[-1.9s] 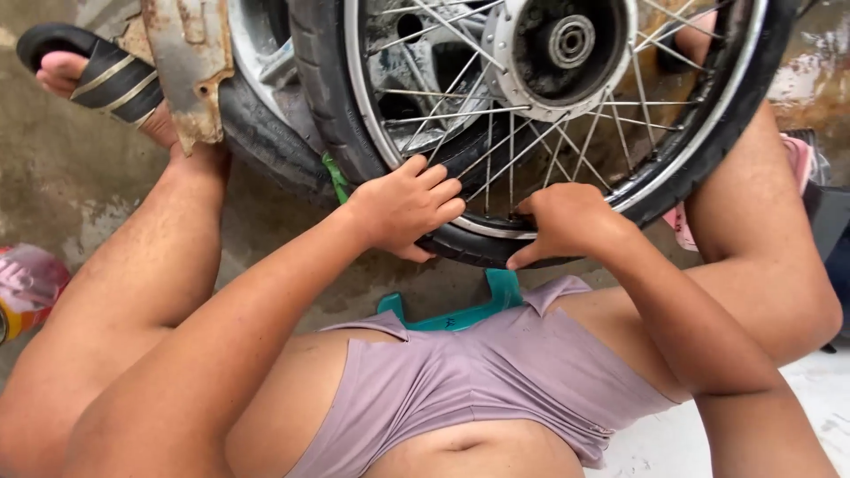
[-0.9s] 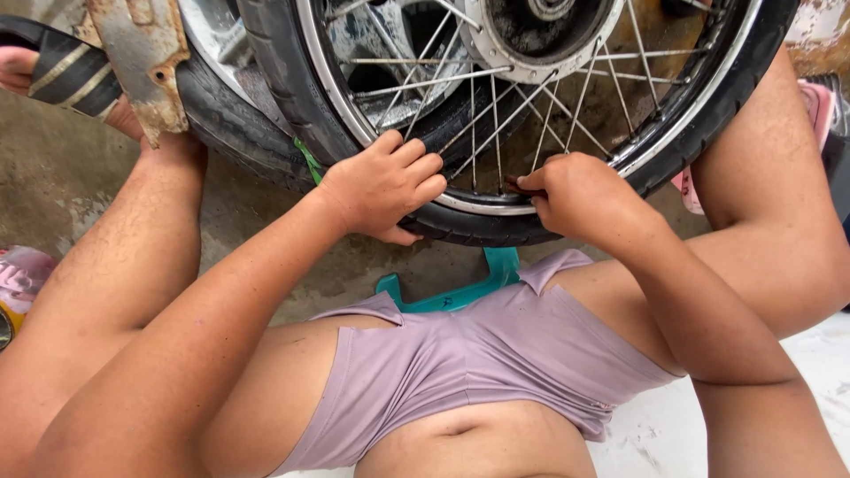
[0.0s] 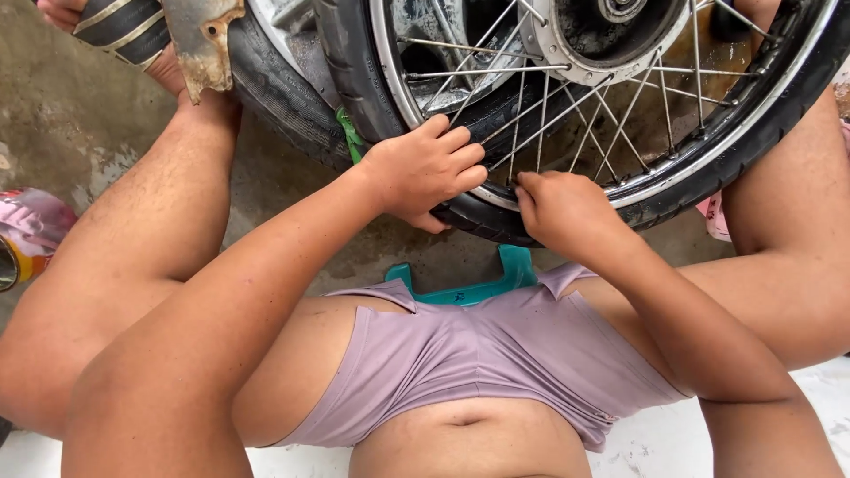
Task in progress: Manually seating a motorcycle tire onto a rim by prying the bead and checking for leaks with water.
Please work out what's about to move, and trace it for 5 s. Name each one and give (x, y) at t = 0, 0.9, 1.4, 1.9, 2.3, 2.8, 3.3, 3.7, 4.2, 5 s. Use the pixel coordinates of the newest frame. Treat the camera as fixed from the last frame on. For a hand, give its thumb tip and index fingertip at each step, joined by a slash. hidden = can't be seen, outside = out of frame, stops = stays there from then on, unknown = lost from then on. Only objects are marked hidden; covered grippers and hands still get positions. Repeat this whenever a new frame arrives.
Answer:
right hand: (519, 193)/(517, 188) (511, 204)/(529, 228) (510, 206)/(526, 217) (520, 199)/(531, 207) (516, 210)/(524, 214) (511, 206)/(524, 221) (505, 205)/(526, 216) (512, 197)/(529, 208) (528, 207)/(522, 202) (518, 201)/(511, 192)

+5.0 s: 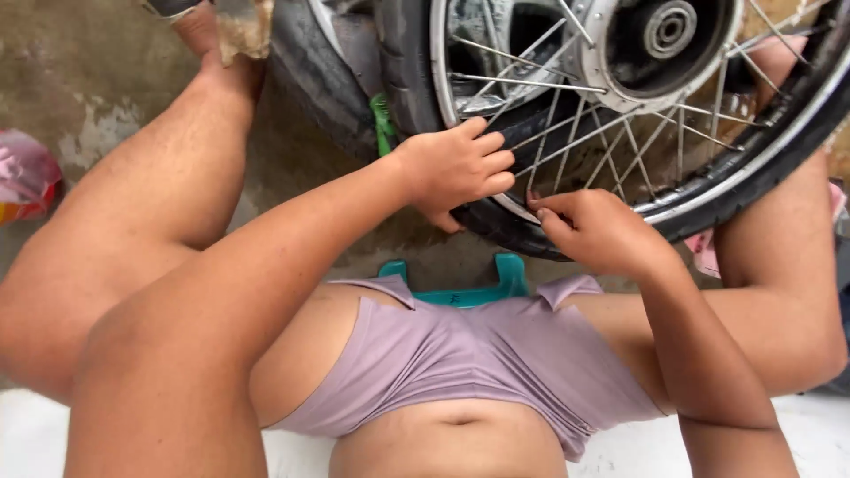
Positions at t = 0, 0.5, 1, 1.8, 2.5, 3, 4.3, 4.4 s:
folded reddish-brown sandpaper strip: (533, 203) (546, 214) (540, 228) (540, 206) (545, 204) (551, 207) (566, 225) (562, 221)
right hand: (539, 212)/(529, 203) (544, 253)/(539, 210) (531, 257)/(534, 225) (537, 218)/(538, 209) (555, 216)/(536, 200) (580, 238)/(544, 214) (587, 239)/(555, 218) (587, 240)/(554, 219)

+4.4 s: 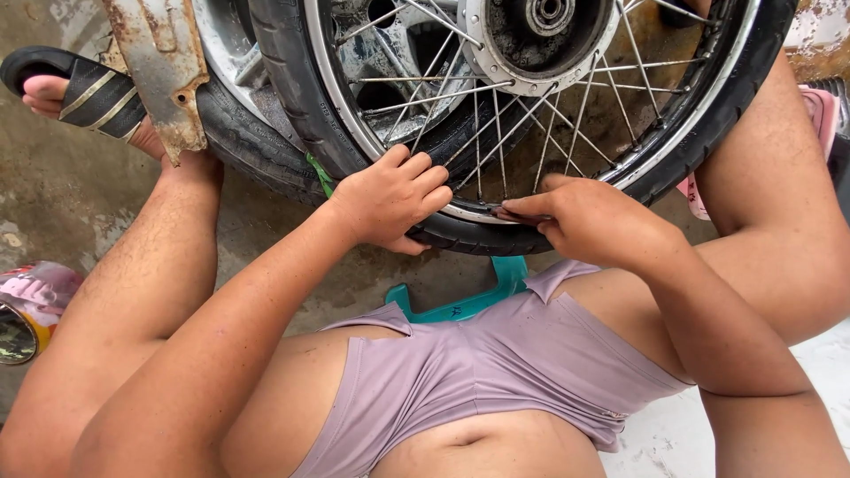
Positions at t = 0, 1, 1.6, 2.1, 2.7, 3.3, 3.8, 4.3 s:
folded reddish-brown sandpaper strip: (517, 215) (506, 209) (513, 212) (511, 211) (514, 211) (522, 210) (486, 209) (505, 212)
right hand: (545, 227)/(509, 215) (524, 210)/(513, 217) (529, 213)/(519, 222) (533, 216)/(519, 221) (537, 215)/(525, 223) (550, 218)/(541, 224) (504, 218)/(504, 223) (526, 222)/(510, 226)

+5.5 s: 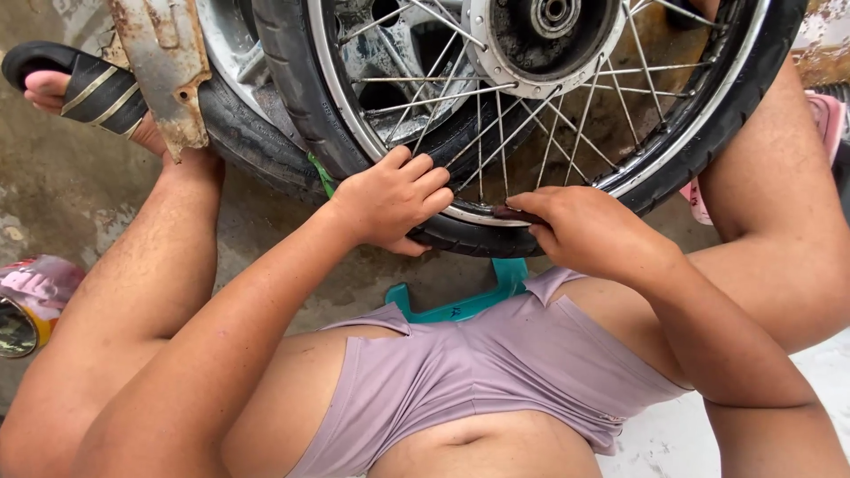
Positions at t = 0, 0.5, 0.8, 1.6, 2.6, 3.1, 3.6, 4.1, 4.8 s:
folded reddish-brown sandpaper strip: (515, 214) (482, 211) (494, 226) (477, 217) (476, 221) (474, 224) (475, 219) (476, 220) (502, 214)
right hand: (532, 226)/(506, 206) (472, 238)/(471, 201) (495, 255)/(475, 205) (454, 277)/(482, 231) (464, 252)/(460, 209) (474, 254)/(465, 225) (485, 246)/(468, 209) (482, 248)/(465, 211) (504, 232)/(481, 208)

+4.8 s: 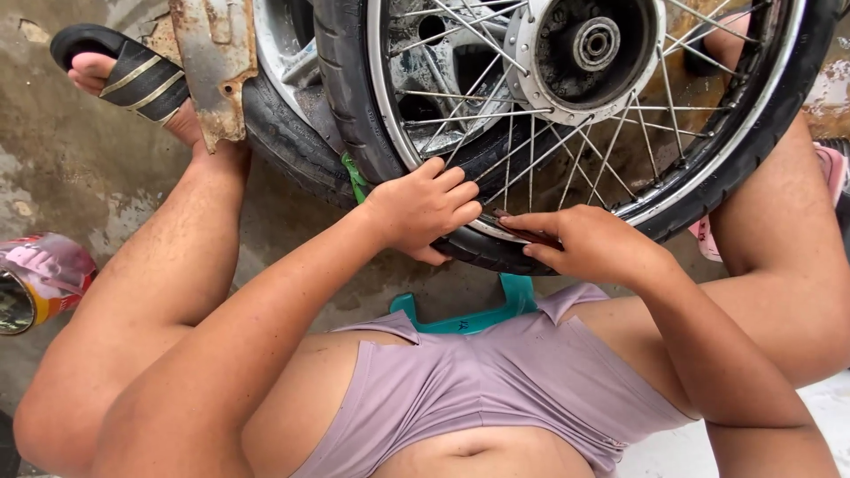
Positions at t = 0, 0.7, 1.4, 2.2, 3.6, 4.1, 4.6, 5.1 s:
folded reddish-brown sandpaper strip: (526, 232) (511, 229) (501, 222) (495, 218) (481, 213) (486, 216) (510, 229) (495, 226)
left hand: (440, 253)/(463, 207) (440, 253)/(462, 209) (444, 251)/(467, 205) (470, 271)/(501, 172) (472, 265)/(504, 178) stops
right hand: (528, 250)/(505, 225) (510, 246)/(498, 230) (518, 232)/(506, 235) (513, 229)/(501, 229) (499, 232)/(488, 230) (507, 237)/(501, 236) (535, 248)/(521, 242) (531, 240)/(517, 238)

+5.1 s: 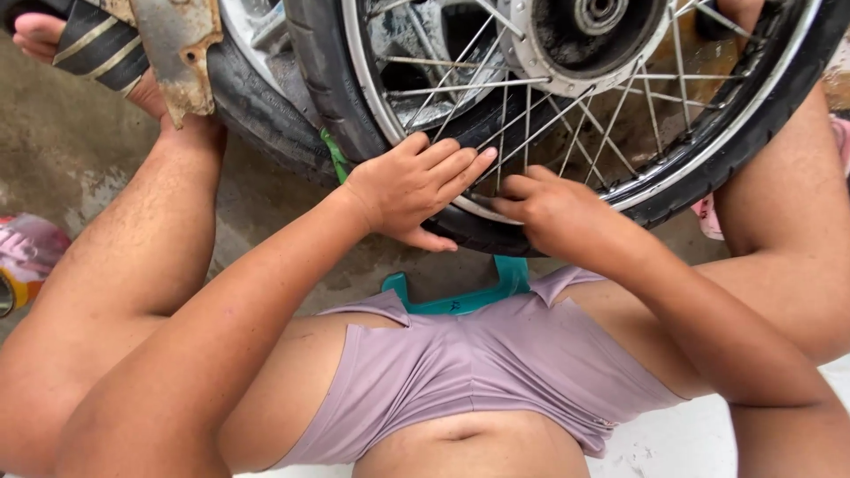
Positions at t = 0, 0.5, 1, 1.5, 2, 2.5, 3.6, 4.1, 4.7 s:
folded reddish-brown sandpaper strip: (489, 204) (477, 198) (510, 207) (528, 213) (517, 197) (504, 191) (519, 199) (519, 196) (492, 201)
left hand: (459, 245)/(492, 154) (458, 248)/(492, 154) (459, 249)/(492, 155) (460, 250)/(491, 155) (459, 247)/(492, 156) (460, 244)/(490, 168) (491, 202)/(483, 189) (495, 190)/(492, 180) (473, 215)/(484, 194)
right hand: (526, 219)/(511, 218) (500, 208)/(484, 206) (531, 222)/(521, 222) (527, 221)/(506, 210) (520, 193)/(498, 180) (492, 204)/(492, 189) outside (837, 112)/outside (509, 211)/(497, 200)

